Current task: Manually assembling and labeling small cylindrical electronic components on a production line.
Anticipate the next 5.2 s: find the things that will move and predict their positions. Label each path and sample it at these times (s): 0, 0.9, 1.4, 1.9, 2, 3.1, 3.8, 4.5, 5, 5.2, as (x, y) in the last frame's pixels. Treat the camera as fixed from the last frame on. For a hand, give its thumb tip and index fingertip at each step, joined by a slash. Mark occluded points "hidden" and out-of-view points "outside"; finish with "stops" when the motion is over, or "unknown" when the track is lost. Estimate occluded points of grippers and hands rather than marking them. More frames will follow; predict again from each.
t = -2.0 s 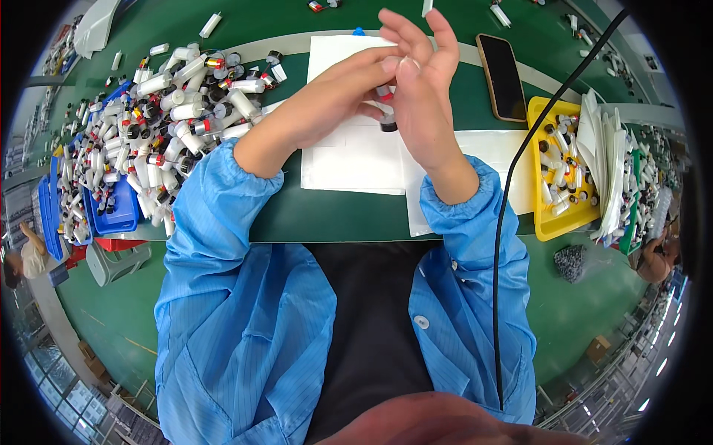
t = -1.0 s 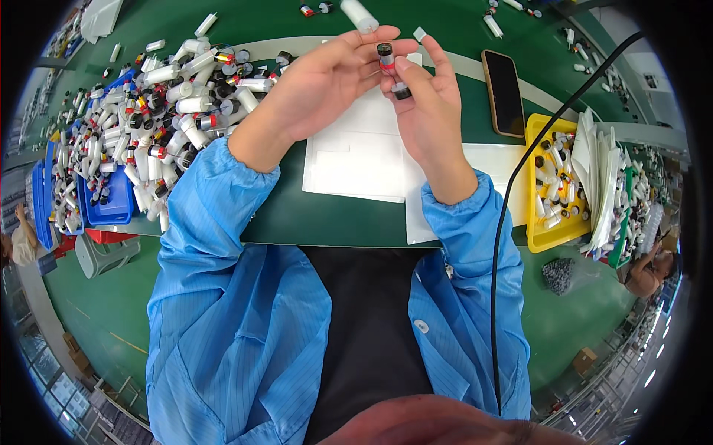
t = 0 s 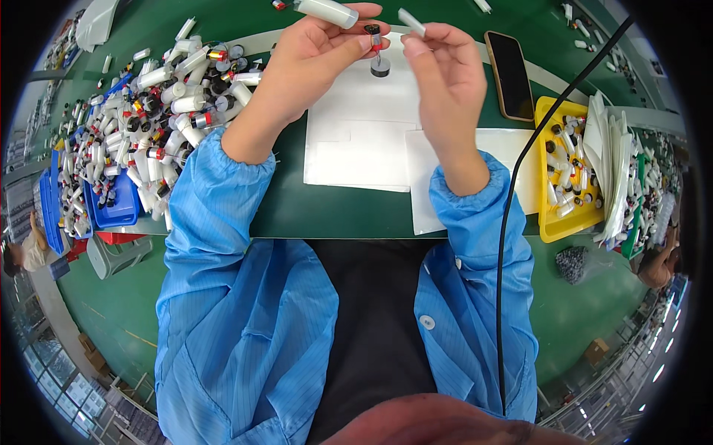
white cylinder component with wired battery and cap: (332, 13) (347, 39) (357, 55) outside outside hidden hidden hidden hidden hidden
white cylinder component with wired battery and cap: hidden hidden hidden hidden hidden outside (311, 21) (342, 12) (345, 15) (356, 21)
white label sheets: (361, 113) (361, 113) (361, 113) (361, 113) (361, 113) (351, 122) (354, 128) stops
small white label: (411, 21) (390, 45) (407, 66) hidden hidden hidden hidden hidden hidden hidden
small white label: hidden hidden hidden hidden hidden hidden hidden (411, 20) (405, 39) (393, 46)
left hand: (369, 41)/(373, 11) (380, 56)/(388, 30) (395, 72)/(411, 49) outside outside outside (295, 18)/(324, 29) (378, 42)/(384, 20) (374, 40)/(385, 22) (380, 46)/(391, 25)
right hand: (408, 48)/(423, 26) (399, 53)/(404, 46) (413, 64)/(392, 31) (428, 51)/(406, 38) (426, 49)/(407, 40) (353, 137)/(355, 125) (352, 118)/(354, 103) (387, 61)/(417, 35) (422, 47)/(419, 39) (413, 49)/(406, 44)

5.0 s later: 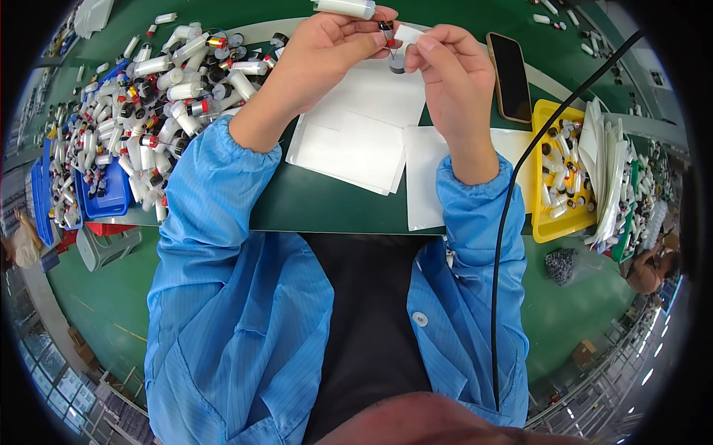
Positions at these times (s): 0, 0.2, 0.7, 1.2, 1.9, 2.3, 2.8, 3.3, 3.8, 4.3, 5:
white cylinder component with wired battery and cap: (350, 8) (360, 14) (364, 21) (365, 72) hidden hidden hidden hidden hidden hidden hidden
white cylinder component with wired battery and cap: hidden hidden hidden hidden outside outside (287, 26) outside (333, 8) (324, 24) (353, 46)
small white label: (409, 34) (396, 41) (393, 39) hidden hidden hidden hidden hidden hidden hidden hidden
small white label: hidden hidden hidden hidden hidden hidden (346, 109) (398, 11) (417, 4) (431, 19) (389, 47)
left hand: (377, 34)/(389, 17) (383, 40)/(395, 20) (390, 47)/(398, 26) (372, 72)/(379, 40) outside outside outside (353, 21)/(385, 11) (373, 40)/(393, 10) (370, 23)/(377, 5) (380, 55)/(399, 33)
right hand: (425, 43)/(423, 35) (417, 45)/(410, 39) (407, 43)/(407, 38) (405, 43)/(398, 54) (363, 129)/(363, 122) (360, 129)/(362, 118) (354, 107)/(360, 96) (367, 66)/(397, 30) (386, 62)/(412, 21) (421, 39)/(440, 24) (403, 49)/(404, 42)

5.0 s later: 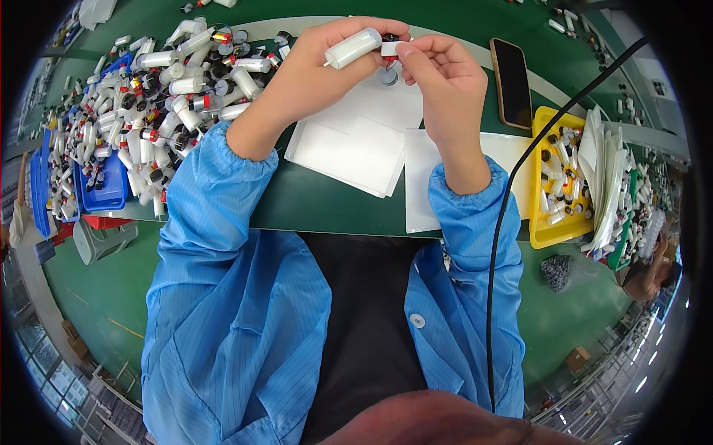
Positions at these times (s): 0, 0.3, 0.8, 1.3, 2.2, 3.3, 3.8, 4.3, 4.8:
white cylinder component with wired battery and cap: (355, 47) (351, 43) outside hidden hidden hidden hidden hidden hidden
white cylinder component with wired battery and cap: hidden hidden hidden outside outside (348, 5) (340, 2) (360, 13) (368, 20)
small white label: hidden hidden hidden hidden hidden (419, 11) (416, 13) (395, 49) (390, 50)
left hand: (382, 56)/(402, 35) (393, 62)/(409, 37) outside outside outside (373, 44)/(387, 16) (373, 35)/(382, 10) (383, 51)/(396, 28) (388, 58)/(400, 34)
right hand: (406, 51)/(408, 44) (411, 59)/(412, 41) (391, 59)/(393, 59) (370, 71)/(376, 77) (360, 126)/(368, 117) (381, 64)/(416, 30) (388, 57)/(420, 30) (414, 49)/(410, 44) (401, 50)/(404, 46)

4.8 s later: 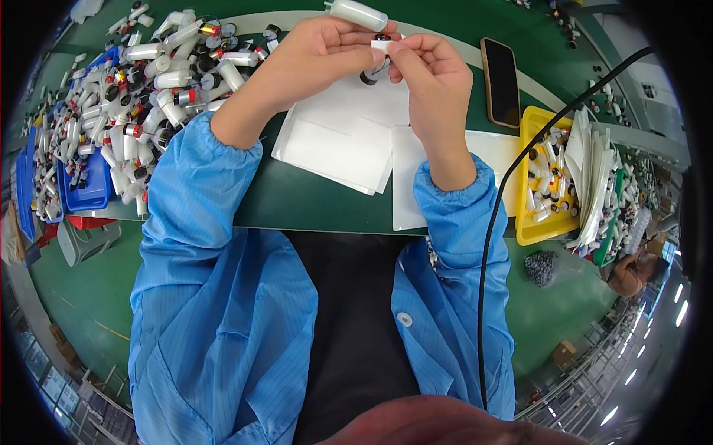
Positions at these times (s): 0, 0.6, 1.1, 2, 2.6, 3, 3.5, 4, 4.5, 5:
white cylinder component with wired battery and cap: (361, 16) (364, 37) hidden hidden hidden hidden hidden hidden hidden hidden
white cylinder component with wired battery and cap: hidden hidden outside outside (391, 22) (350, 2) outside outside (367, 19) (361, 26)
small white label: (381, 47) (367, 37) hidden hidden hidden hidden hidden hidden hidden hidden
small white label: hidden hidden hidden outside outside (432, 0) (443, 7) (417, 24) (391, 43) (394, 41)
left hand: (379, 55)/(392, 31) (354, 26)/(367, 10) outside outside (375, 8)/(422, 32) outside/(414, 42) (377, 19)/(397, 17) (376, 30)/(389, 11) (385, 49)/(399, 27) (391, 40)/(409, 26)
right hand: (393, 47)/(396, 43) (377, 58)/(364, 58) (368, 134)/(371, 125) (383, 59)/(443, 11) (397, 60)/(433, 7) (384, 58)/(423, 13) (403, 45)/(434, 18) (415, 43)/(428, 27) (407, 46)/(402, 41) (406, 44)/(409, 33)

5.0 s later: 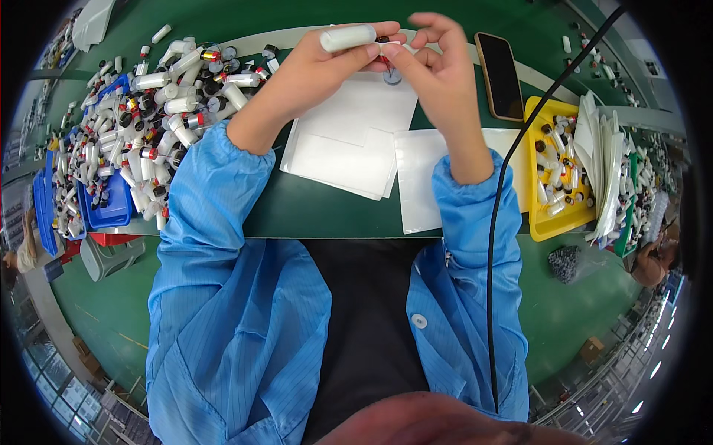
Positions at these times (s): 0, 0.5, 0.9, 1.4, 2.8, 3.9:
white cylinder component with wired battery and cap: (351, 38) outside hidden hidden hidden hidden
white cylinder component with wired battery and cap: hidden hidden outside outside (346, 22) (340, 59)
small white label: hidden hidden hidden (390, 73) (384, 49) (389, 73)
left hand: (380, 49)/(397, 32) outside outside outside (375, 55)/(388, 31) (383, 73)/(405, 50)
right hand: (396, 50)/(398, 38) (371, 147)/(377, 133) (378, 147)/(383, 135) (374, 121)/(401, 80) (400, 55)/(402, 47) (397, 71)/(373, 56)

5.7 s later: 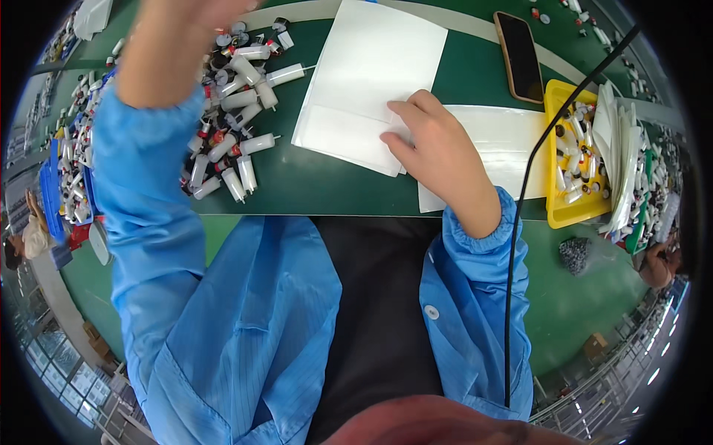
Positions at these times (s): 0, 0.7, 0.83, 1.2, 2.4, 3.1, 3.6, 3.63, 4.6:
white cylinder component with wired battery and cap: hidden (404, 48) (404, 50) (406, 51) outside outside (374, 3) (374, 3) outside
small white label: hidden hidden hidden hidden outside (417, 23) (406, 32) (406, 32) (410, 25)
right hand: (402, 136)/(407, 119) (403, 124)/(404, 113) (403, 122)/(404, 111) (406, 128)/(408, 120) (405, 31)/(428, 3) (435, 29)/(429, 27) (420, 33)/(419, 31) (419, 33)/(419, 31) (425, 23)/(417, 14)

